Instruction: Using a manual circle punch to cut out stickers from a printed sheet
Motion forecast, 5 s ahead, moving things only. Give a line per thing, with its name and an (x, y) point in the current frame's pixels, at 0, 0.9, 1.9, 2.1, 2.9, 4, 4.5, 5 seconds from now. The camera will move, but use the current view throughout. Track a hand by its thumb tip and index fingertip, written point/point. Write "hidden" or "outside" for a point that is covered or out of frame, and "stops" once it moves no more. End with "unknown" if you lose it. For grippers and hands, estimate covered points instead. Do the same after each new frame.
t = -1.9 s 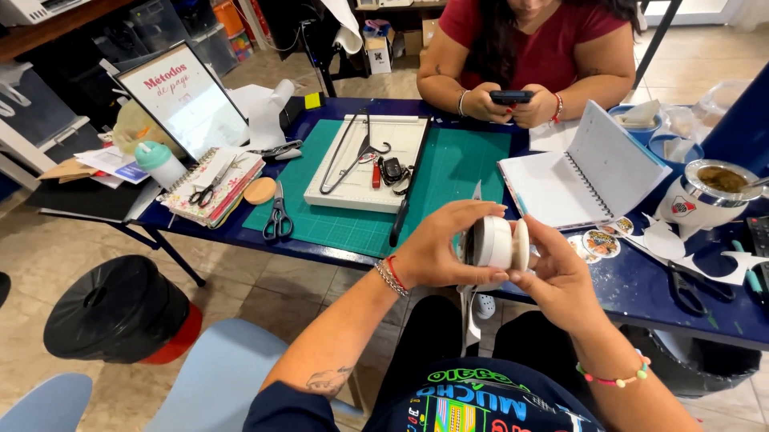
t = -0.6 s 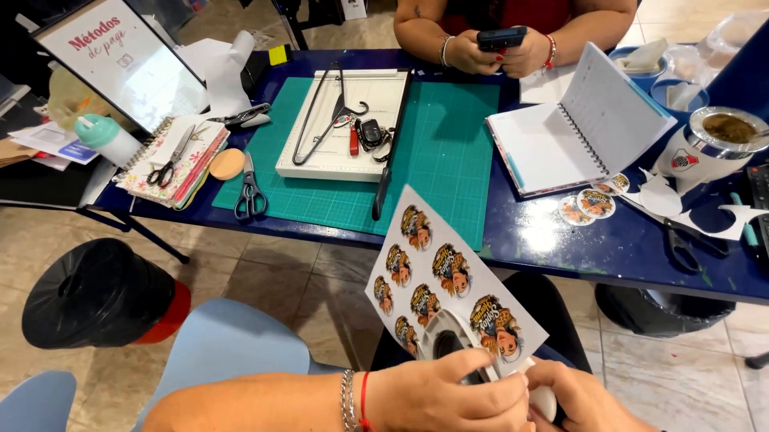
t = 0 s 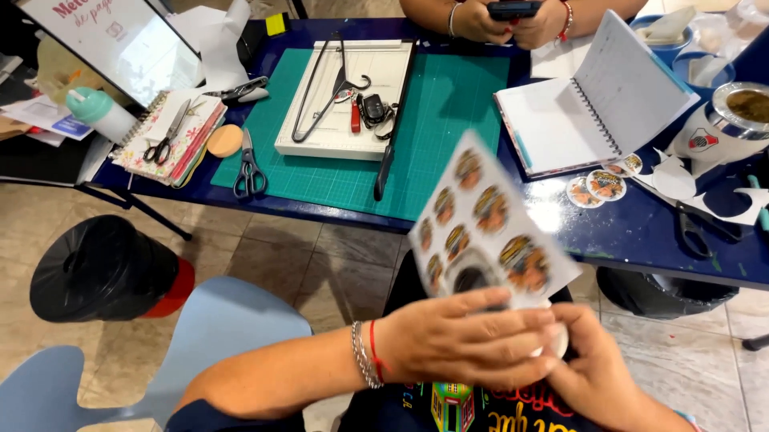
white circle punch: (493, 300) (510, 273) (494, 304) (514, 283) (496, 303) (528, 289) (526, 289) (515, 291)
printed sticker sheet: (487, 228) (475, 192) (564, 243) (601, 223) (465, 224) (493, 223) (489, 224) (496, 227)
left hand: (520, 361)/(543, 365) (507, 332)/(493, 272) (514, 367)/(456, 258) (521, 356)/(467, 244) (472, 278)/(444, 270) (513, 286)/(496, 277) (506, 285)/(491, 280) (501, 297)/(468, 293)
right hand: (539, 350)/(545, 323) (522, 313)/(547, 253) (543, 397)/(537, 365) (555, 391)/(546, 361) (525, 328)/(516, 323) (504, 282)/(522, 279) (503, 281)/(522, 276) (501, 283)/(525, 266)

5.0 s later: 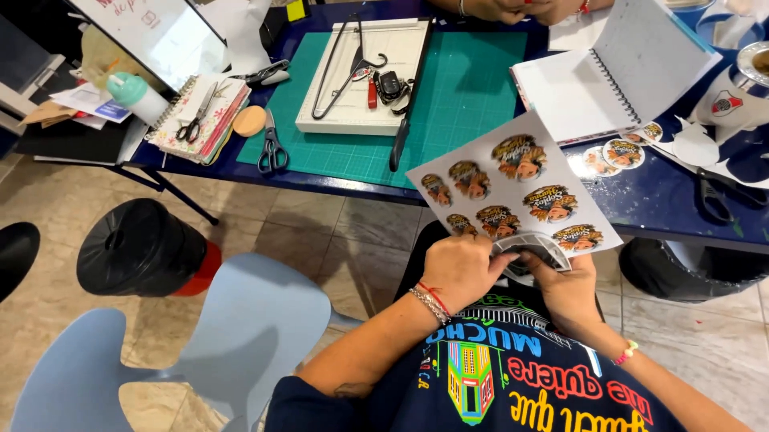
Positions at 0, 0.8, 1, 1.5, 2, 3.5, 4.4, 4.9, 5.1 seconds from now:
white circle punch: (529, 256) (527, 198) (516, 185) (493, 161) (496, 164) (488, 163) (461, 167) stops
printed sticker sheet: (511, 194) (495, 130) (481, 118) (470, 88) (489, 84) (497, 114) (513, 118) (501, 106) (500, 111)
large black-handled scissors: (704, 184) (704, 184) (704, 184) (704, 184) (704, 184) (703, 187) (710, 164) (730, 156) (706, 166)
white punched paper scrap: (709, 158) (709, 158) (709, 158) (709, 158) (709, 158) (709, 158) (688, 147) (693, 141) (672, 176)
left hand: (514, 259)/(483, 257) (516, 208)/(484, 213) (503, 196)/(475, 200) (477, 153)/(460, 155) (485, 153)/(469, 150) (481, 179)/(486, 166) (444, 169)/(474, 168) stops
right hand: (515, 250)/(540, 234) (508, 199)/(533, 191) (498, 188)/(522, 180) (480, 167)/(492, 170) (506, 159)/(536, 125) (700, 211)/(719, 214) (688, 181)/(691, 172) (707, 182)/(726, 165) (693, 189)/(699, 174)

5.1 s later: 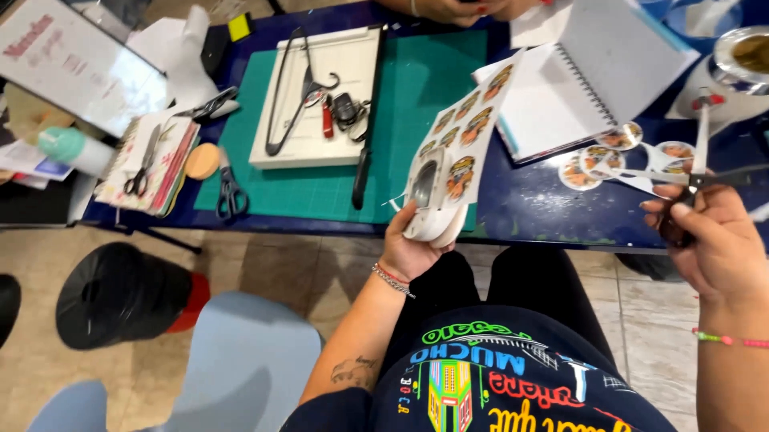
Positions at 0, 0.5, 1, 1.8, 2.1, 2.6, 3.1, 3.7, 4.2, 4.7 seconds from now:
white circle punch: (430, 198) (430, 216) (451, 233) (459, 252) (469, 257) (472, 260) (466, 255) (460, 251) (470, 239) (438, 204)
printed sticker sheet: (463, 138) (480, 153) (519, 183) (533, 206) (541, 216) (542, 223) (534, 216) (510, 214) (519, 194) (445, 165)
large black-handled scissors: (694, 186) (633, 261) (593, 383) (503, 376) (520, 360) (555, 292) (513, 341) (505, 351) (519, 329) (487, 261)
left hand: (413, 205)/(442, 195) (411, 220)/(447, 210) (424, 232)/(455, 224) (432, 248)/(469, 253) (442, 251)/(470, 260) (446, 251)/(476, 274) (440, 247)/(468, 263) (433, 244)/(461, 266) (438, 231)/(475, 246) (430, 202)/(426, 209)
right hand: (681, 207)/(686, 189) (612, 267)/(608, 253) (592, 393)/(582, 361) (515, 380)/(491, 358) (538, 386)/(508, 338) (536, 287)/(538, 278) (529, 349)/(505, 316) (511, 336)/(485, 314) (526, 301)/(508, 298) (489, 265)/(477, 250)

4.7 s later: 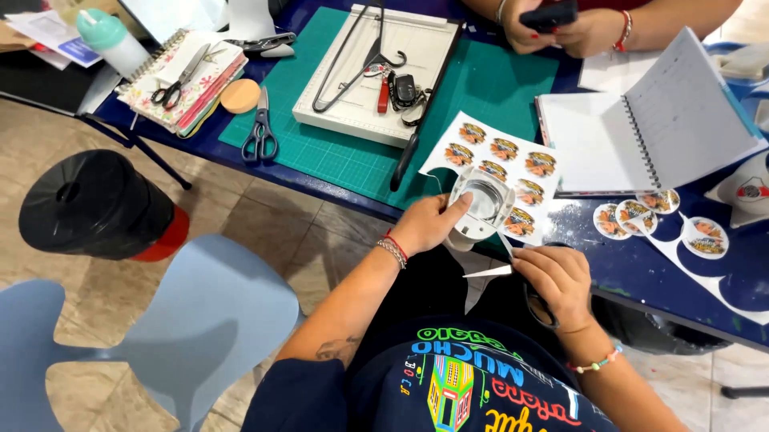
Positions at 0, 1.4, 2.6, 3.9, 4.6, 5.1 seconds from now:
white circle punch: (478, 208) (487, 212) (504, 217) (499, 211) (484, 212) (478, 206)
printed sticker sheet: (499, 172) (513, 164) (533, 170) (542, 177) (516, 158) (534, 150)
large black-handled scissors: (523, 274) (573, 251) (536, 271) (546, 250) (586, 255) (598, 243)
left hand: (475, 202)/(461, 209) (485, 248)/(462, 200) (501, 249)/(484, 208) (499, 242)/(474, 189) (471, 226)/(481, 213) (489, 241)/(491, 231)
right hand: (522, 278)/(512, 261) (544, 240)/(547, 236) (514, 259)/(517, 249) (520, 238)/(524, 232) (548, 236)/(553, 235) (548, 240)/(563, 236)

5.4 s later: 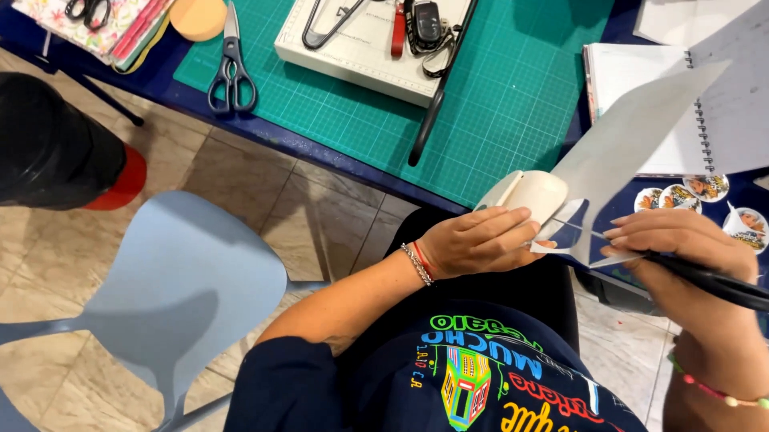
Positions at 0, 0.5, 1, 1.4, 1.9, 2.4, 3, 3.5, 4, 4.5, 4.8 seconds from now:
white circle punch: (526, 202) (531, 197) (531, 199) (539, 199) (541, 207) (525, 199) (534, 196) (535, 193) (535, 192) (537, 205) (542, 210)
printed sticker sheet: (619, 144) (615, 148) (613, 148) (629, 157) (636, 166) (560, 230) (607, 197) (620, 180) (594, 214) (603, 222) (630, 210)
large black-handled scissors: (661, 258) (628, 232) (621, 249) (630, 268) (632, 273) (577, 200) (568, 202) (580, 226) (592, 182) (664, 258) (656, 251)
left hand: (530, 251)/(541, 242) (532, 241)/(546, 239) (521, 223)/(539, 232) (523, 227)/(545, 238) (522, 227)/(547, 243) (507, 240)/(526, 225) (523, 219)/(519, 206) (525, 215)/(517, 204) (523, 216)/(520, 202) (516, 229)/(520, 221) (511, 231)/(525, 229)
right hand: (613, 252)/(618, 248) (600, 231)/(591, 228) (596, 236)/(590, 230) (607, 246)/(598, 245) (608, 252)/(604, 247) (576, 209)/(563, 200) (562, 198)/(568, 193) (571, 207)/(565, 206) (565, 195)/(568, 174) (639, 253)/(632, 242) (634, 246)/(621, 241)

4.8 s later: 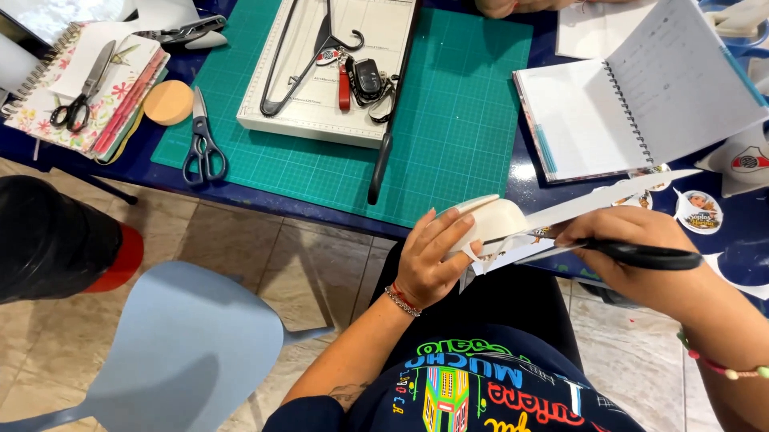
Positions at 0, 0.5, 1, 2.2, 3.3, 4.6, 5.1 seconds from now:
white circle punch: (490, 226) (492, 226) (493, 227) (488, 227) (494, 217) (484, 212) (480, 201)
printed sticker sheet: (565, 214) (577, 218) (581, 225) (588, 236) (598, 229) (545, 189) (535, 187)
large black-handled scissors: (595, 247) (598, 259) (588, 281) (603, 267) (596, 282) (659, 242) (616, 258)
left hand: (468, 249)/(478, 246) (469, 252)/(475, 247) (476, 251)/(475, 240) (466, 253)/(469, 251) (471, 240)/(471, 231) (463, 200)/(459, 187) (457, 192)/(454, 179)
right hand: (576, 246)/(564, 243) (565, 251)/(556, 249) (560, 261)/(557, 261) (570, 263)/(561, 258) (560, 255)/(556, 250) (606, 244)/(605, 236) (582, 252)/(581, 243)

